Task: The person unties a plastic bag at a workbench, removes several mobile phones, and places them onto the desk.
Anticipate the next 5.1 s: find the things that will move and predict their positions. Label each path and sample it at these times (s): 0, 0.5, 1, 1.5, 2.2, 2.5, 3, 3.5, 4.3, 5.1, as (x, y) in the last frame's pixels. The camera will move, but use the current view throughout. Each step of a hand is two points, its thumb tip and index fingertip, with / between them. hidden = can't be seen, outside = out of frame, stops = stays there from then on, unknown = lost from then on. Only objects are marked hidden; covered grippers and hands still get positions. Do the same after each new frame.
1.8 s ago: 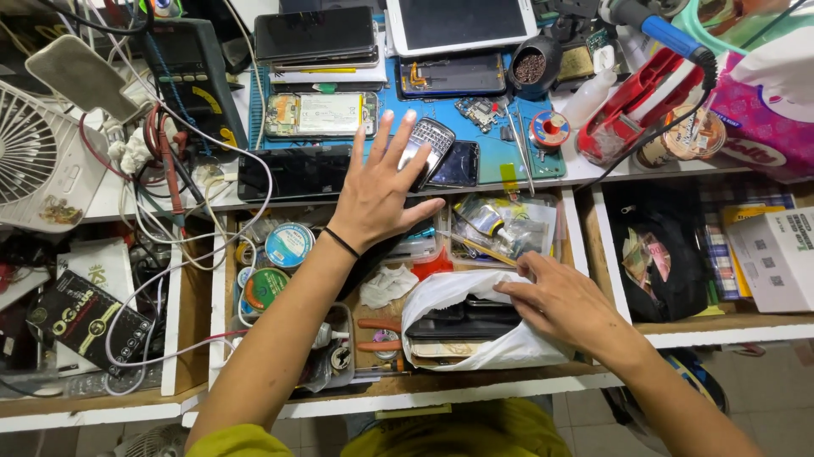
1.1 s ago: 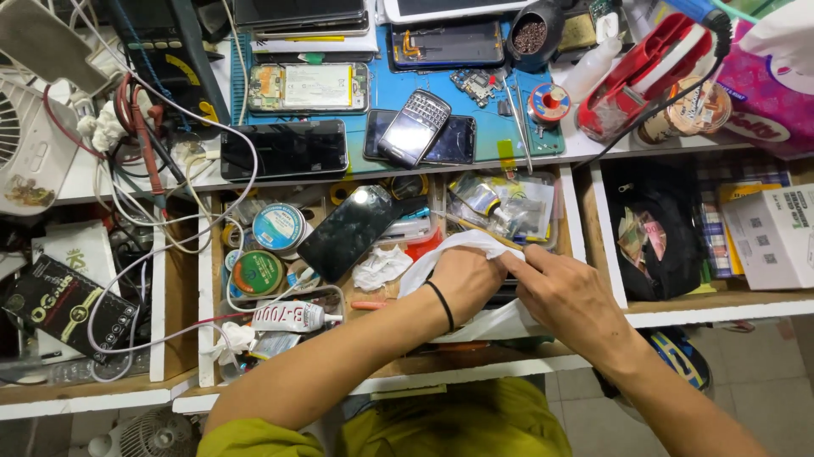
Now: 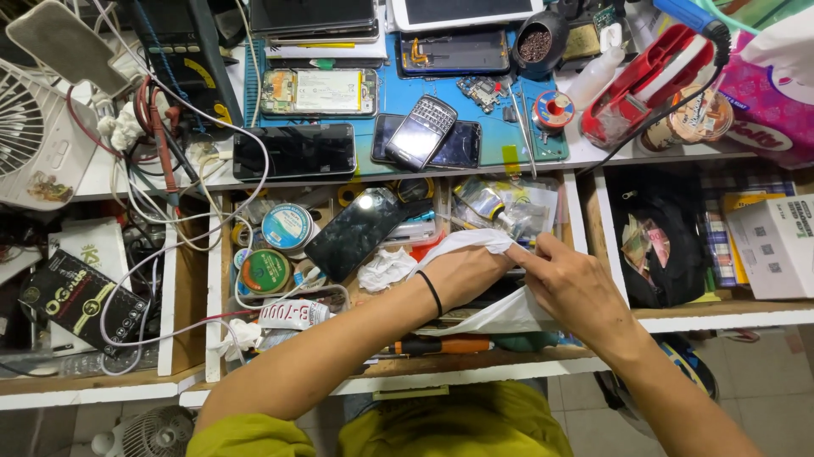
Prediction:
white plastic bag: (486, 287) (485, 284) (482, 305) (493, 314) (484, 306) (483, 297) (485, 296) (487, 295) (489, 332) (483, 311)
small silver-backed touchscreen phone: hidden hidden (474, 222) (502, 232) (428, 119) (419, 125) (419, 125) (419, 125) (419, 125) hidden
white smartphone: hidden hidden hidden hidden hidden hidden hidden hidden (480, 232) (431, 111)
left hand: (508, 257)/(504, 261) (502, 267)/(500, 268) (457, 229)/(457, 215) (494, 260)/(497, 231) (440, 147)/(418, 118) (512, 318)/(495, 317) (504, 278)/(505, 281) (491, 288)/(496, 306) (470, 217)/(477, 184) (439, 150)/(428, 101)
right hand: (533, 264)/(512, 255) (536, 264)/(508, 250) (502, 261)/(482, 252) (523, 216)/(494, 255) (511, 286)/(495, 247) (522, 289)/(506, 232) (528, 277)/(522, 215) (536, 265)/(527, 205) (496, 243)/(500, 274) (521, 300)/(494, 261)

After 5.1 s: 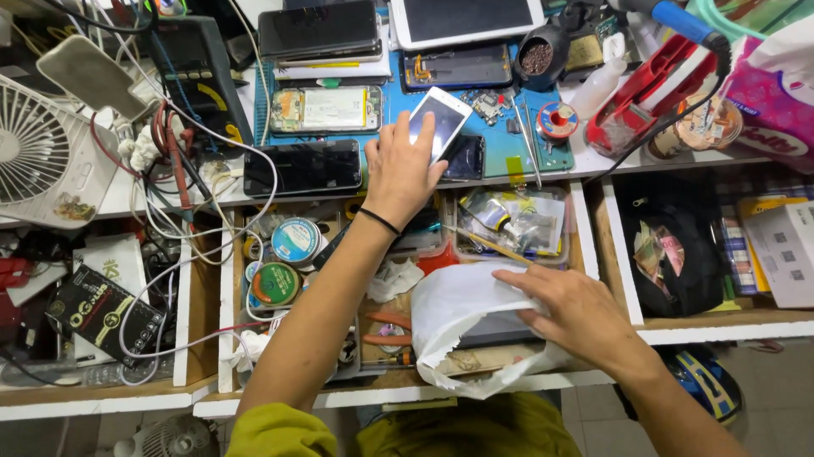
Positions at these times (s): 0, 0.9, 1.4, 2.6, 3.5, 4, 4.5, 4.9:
white smartphone: (432, 127) (424, 137) (424, 137) (427, 133) (426, 134) (420, 140) stops
black keypad phone: hidden hidden hidden (513, 199) (461, 155) stops
left hand: (441, 165)/(430, 117) (511, 286)/(509, 283) (524, 285)/(508, 291) (441, 172)/(425, 114) (437, 164)/(431, 118) (497, 350)/(481, 331) (497, 348)/(477, 344) (471, 357)/(492, 336)
right hand: (525, 313)/(497, 274) (525, 276)/(488, 239) (528, 274)/(488, 239) (517, 187)/(517, 230) (499, 161)/(502, 206) (527, 318)/(510, 274) (518, 315)/(505, 284) (522, 312)/(508, 282)

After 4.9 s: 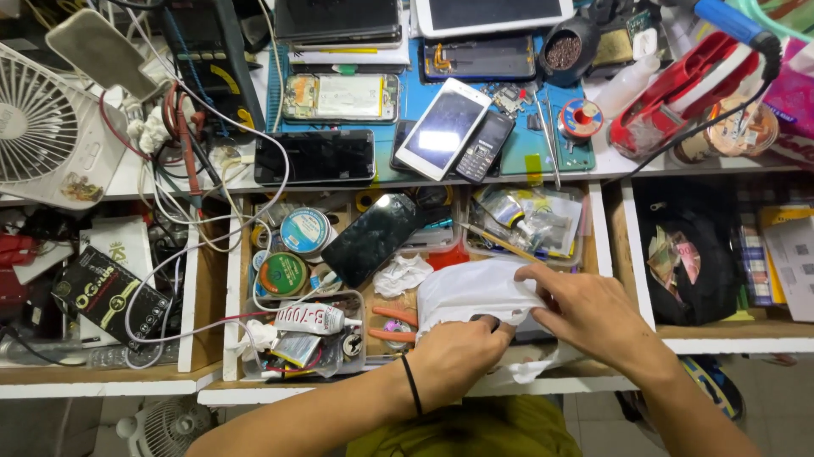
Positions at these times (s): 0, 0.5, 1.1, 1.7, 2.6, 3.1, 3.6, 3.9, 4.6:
white plastic bag: (490, 311) (506, 324) (517, 325) (497, 309) (490, 297) (491, 292) (488, 297) (479, 293) (476, 300)
small black touchscreen phone: (486, 324) (477, 278) (537, 231) (526, 231) stops
large black tablet: (513, 337) (513, 337) (513, 337) (513, 337) (527, 310) (530, 326) (523, 338) (521, 342) (515, 326)
left hand: (481, 353)/(504, 333) (450, 269)/(459, 228) (499, 321)/(512, 317) (506, 361)/(496, 325) (501, 312)/(518, 298) (479, 317)/(514, 307) (477, 330)/(513, 316) (475, 338)/(499, 326) (456, 337)/(494, 327)
right hand: (536, 311)/(523, 279) (548, 309)/(527, 271) (545, 231)/(556, 269) (519, 369)/(522, 337) (558, 325)/(553, 306) (583, 322)/(532, 302) (712, 227)/(647, 220) (523, 283)/(496, 196) (579, 330)/(545, 318)

